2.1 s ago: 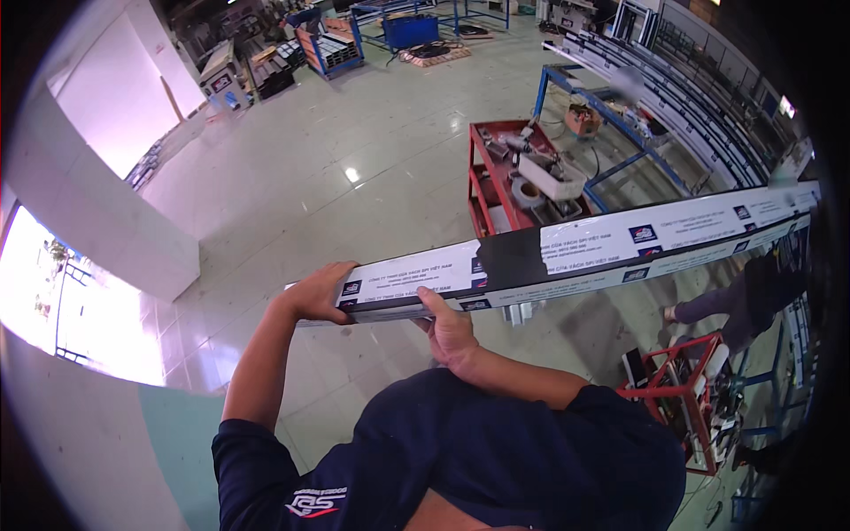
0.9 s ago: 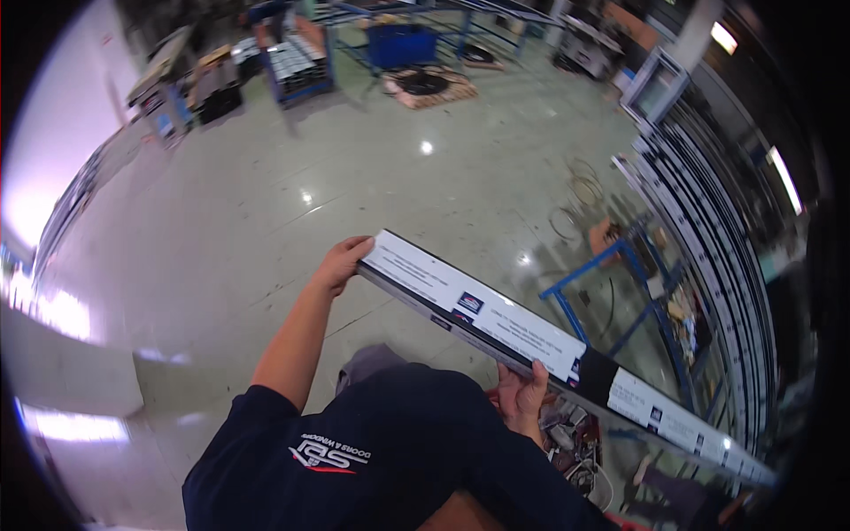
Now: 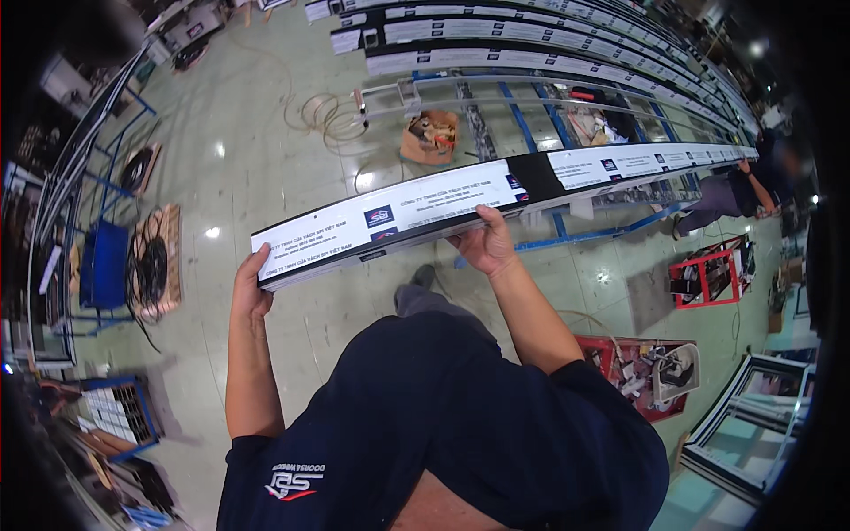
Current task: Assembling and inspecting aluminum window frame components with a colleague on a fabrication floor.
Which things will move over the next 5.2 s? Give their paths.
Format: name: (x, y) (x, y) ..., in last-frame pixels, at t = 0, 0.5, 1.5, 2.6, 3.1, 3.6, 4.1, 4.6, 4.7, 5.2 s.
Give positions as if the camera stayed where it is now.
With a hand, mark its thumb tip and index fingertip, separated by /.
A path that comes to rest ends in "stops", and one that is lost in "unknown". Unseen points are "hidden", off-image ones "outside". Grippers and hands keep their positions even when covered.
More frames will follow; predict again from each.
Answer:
long film-wrapped aluminum profile: (591, 170) (539, 101) (551, 106) (551, 137) (556, 138) (599, 105) stops
left hand: (269, 253)/(285, 252) (295, 147)/(306, 152) (344, 167)/(349, 172) (345, 169)/(352, 169) (336, 174)/(348, 185) (403, 361)/(407, 355) (552, 433)/(554, 426) (618, 440)/(615, 435) (630, 438)/(626, 432) (680, 412)/(677, 406)
right hand: (484, 215)/(462, 201) (448, 122)/(438, 126) (473, 147)/(468, 151) (452, 332)/(449, 335) (418, 422)/(421, 426) (441, 492)/(441, 493) (572, 513)/(569, 510) (585, 519)/(578, 521) (603, 515)/(596, 517) (695, 463)/(692, 463)

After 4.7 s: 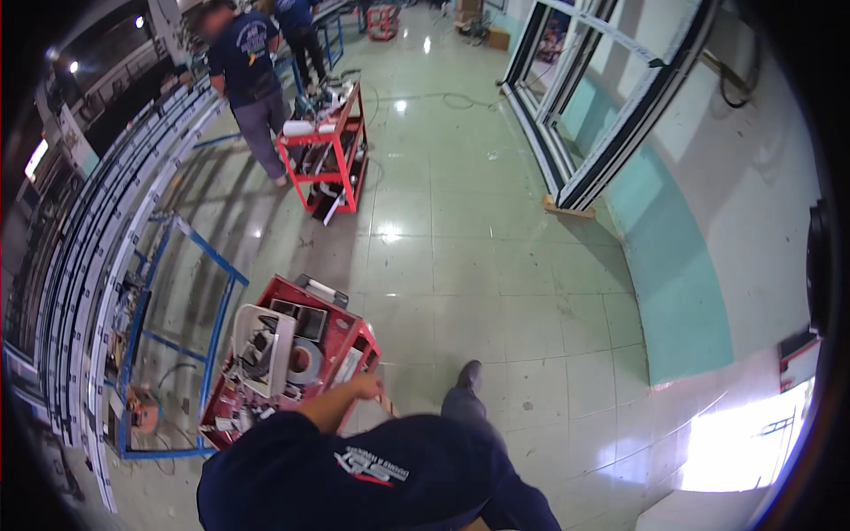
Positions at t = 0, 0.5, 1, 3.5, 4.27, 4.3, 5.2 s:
left hand: (387, 396)/(383, 392) (425, 268)/(417, 269) (413, 166)/(407, 170) (323, 66)/(322, 66) (336, 75)/(338, 75) (336, 75)/(337, 75) (184, 187)/(177, 190)
right hand: (508, 459)/(508, 465) (562, 219)/(564, 222) (517, 170)/(518, 175) (309, 55)/(307, 58) (295, 60)/(292, 65) (296, 60)/(294, 65) (274, 137)/(281, 139)

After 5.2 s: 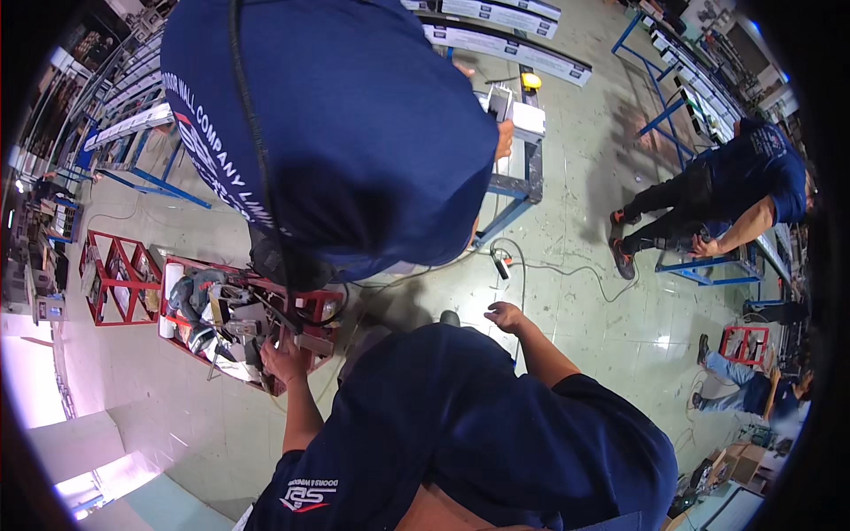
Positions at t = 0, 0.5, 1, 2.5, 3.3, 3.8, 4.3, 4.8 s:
short bronze aluminum offcut: (218, 308) (218, 308) (218, 308) (206, 288) (220, 309) (229, 312) stops
left hand: (299, 337)/(283, 332) (280, 367)/(268, 363) (222, 356)/(207, 352) (176, 291)/(164, 296) (197, 315)/(186, 319) (226, 280)/(220, 274) (225, 272)/(217, 277) (524, 395)/(527, 388)
right hand: (493, 310)/(499, 304) (492, 347)/(495, 345) (370, 341)/(376, 330) (358, 362)/(370, 355) (399, 371)/(413, 365) (397, 383)/(412, 378) (454, 431)/(466, 428) (571, 398)/(569, 389)

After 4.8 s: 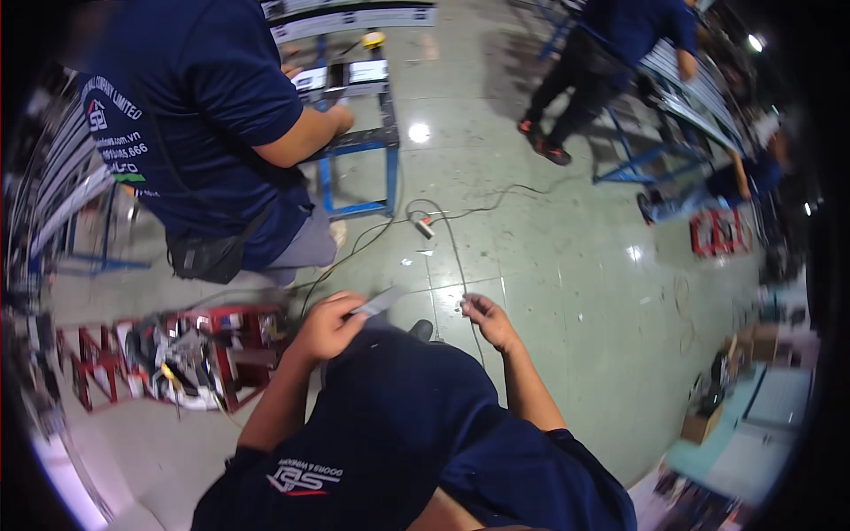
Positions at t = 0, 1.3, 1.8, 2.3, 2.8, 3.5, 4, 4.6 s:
silver cut-out template plate: (379, 303) (306, 2) outside outside outside outside stops
left hand: (360, 317)/(363, 308) (324, 33)/(292, 30) (336, 14)/(305, 17) (343, 4)/(327, 3) outside (310, 51)/(312, 54) (345, 69)/(350, 74) (352, 66)/(356, 72)
right hand: (464, 307)/(463, 299) (333, 19)/(308, 12) (338, 6)/(310, 3) outside outside (322, 2)/(308, 5) (352, 18)/(319, 9) (350, 19)/(325, 11)

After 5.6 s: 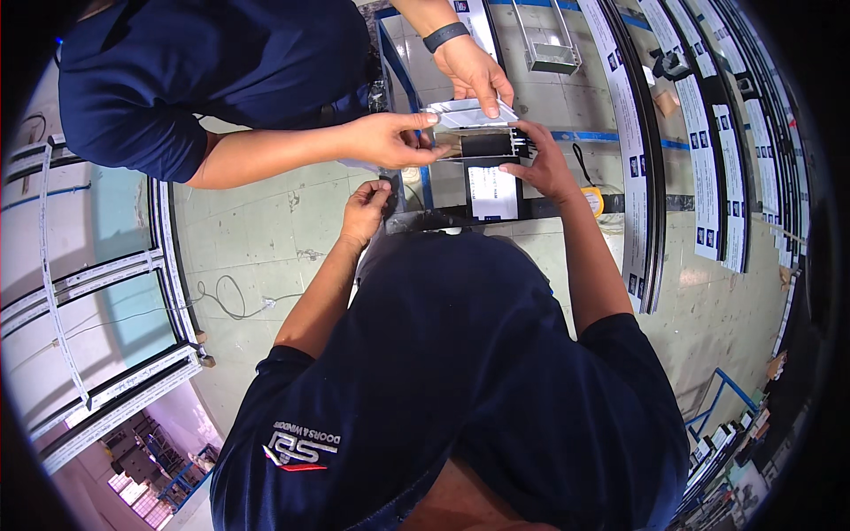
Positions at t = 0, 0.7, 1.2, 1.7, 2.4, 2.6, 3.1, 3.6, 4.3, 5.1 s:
right hand: (504, 169)/(513, 123) (502, 165)/(512, 123) (501, 166)/(511, 123) (500, 166)/(510, 120) (501, 170)/(518, 117) (501, 168)/(514, 120) (500, 168)/(521, 115) (509, 178)/(537, 129) (505, 163)/(518, 112) (502, 165)/(512, 118)

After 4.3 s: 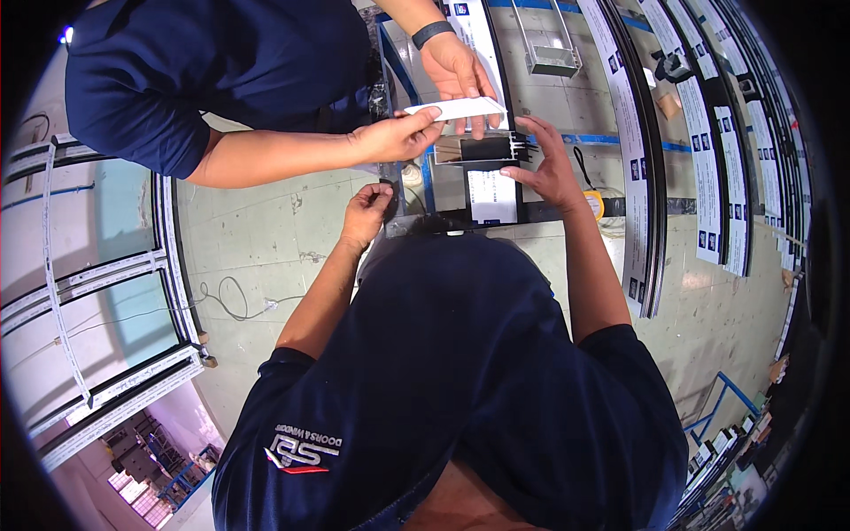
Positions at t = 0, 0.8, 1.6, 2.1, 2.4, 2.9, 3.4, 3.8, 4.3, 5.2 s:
left hand: (390, 190)/(392, 189) (391, 192)/(392, 189) (391, 193)/(392, 193) (389, 194)/(385, 185) (389, 192)/(389, 188) (390, 201)/(385, 190) (379, 231)/(367, 206) (381, 236)/(369, 209) (397, 226)/(388, 200) unknown
right hand: (506, 170)/(519, 120) (503, 172)/(513, 125) (505, 168)/(511, 130) (504, 168)/(509, 130) (504, 167)/(508, 129) (498, 184)/(525, 131) (477, 206)/(504, 166) (483, 211)/(508, 170) (491, 201)/(516, 164) (498, 199)/(522, 164)

